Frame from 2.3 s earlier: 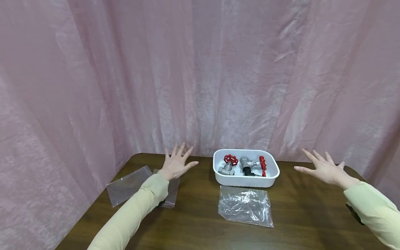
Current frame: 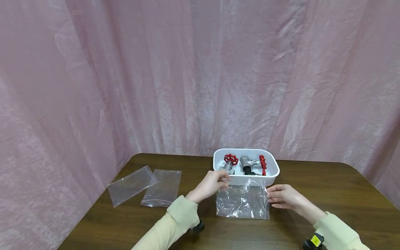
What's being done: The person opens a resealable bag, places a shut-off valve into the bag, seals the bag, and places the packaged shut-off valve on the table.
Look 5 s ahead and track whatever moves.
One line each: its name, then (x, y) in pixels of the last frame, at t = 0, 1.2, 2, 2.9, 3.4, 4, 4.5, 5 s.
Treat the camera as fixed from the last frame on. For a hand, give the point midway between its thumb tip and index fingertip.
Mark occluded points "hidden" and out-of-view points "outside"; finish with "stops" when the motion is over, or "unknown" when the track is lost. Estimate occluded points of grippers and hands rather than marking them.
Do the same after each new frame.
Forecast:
crinkled clear resealable bag: (243, 199) (248, 193) (248, 192) (249, 190) (249, 188) (248, 188) (248, 189) (245, 191)
left hand: (227, 183) (226, 175) (250, 170) (243, 179) (247, 184) (245, 175) (241, 173) (236, 173)
right hand: (264, 194) (262, 181) (252, 168) (252, 166) (250, 160) (249, 163) (249, 164) (256, 153)

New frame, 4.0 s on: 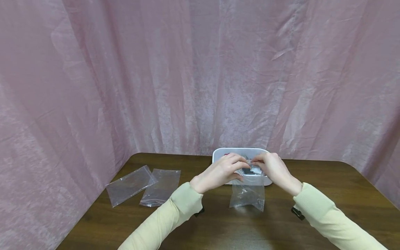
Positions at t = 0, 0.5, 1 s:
left hand: (244, 175) (241, 173) (235, 173)
right hand: (249, 163) (249, 164) (256, 153)

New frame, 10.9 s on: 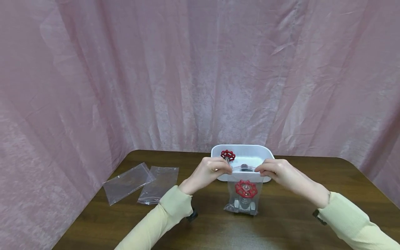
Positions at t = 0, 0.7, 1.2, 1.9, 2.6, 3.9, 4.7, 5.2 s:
right hand: (256, 174) (258, 181) (257, 181) (258, 181) (251, 176) (236, 178) stops

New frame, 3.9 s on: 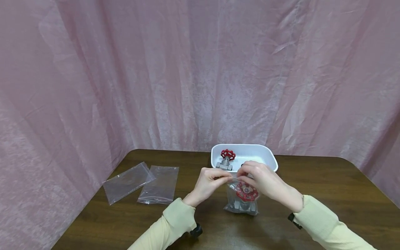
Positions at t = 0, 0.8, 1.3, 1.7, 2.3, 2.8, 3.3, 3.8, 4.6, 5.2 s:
right hand: (236, 177) (235, 177) (235, 176) (238, 177) (240, 177) (239, 180) (244, 180) (244, 179) (250, 179) (250, 179)

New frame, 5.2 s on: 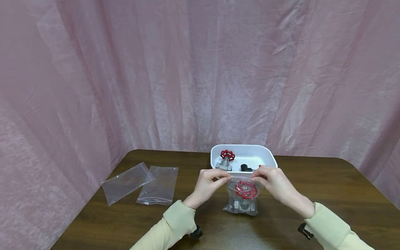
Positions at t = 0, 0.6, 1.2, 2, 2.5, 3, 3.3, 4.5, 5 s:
right hand: (250, 179) (250, 180) (253, 180) (253, 182) (258, 183) (259, 184) (258, 183) (253, 182) (250, 182)

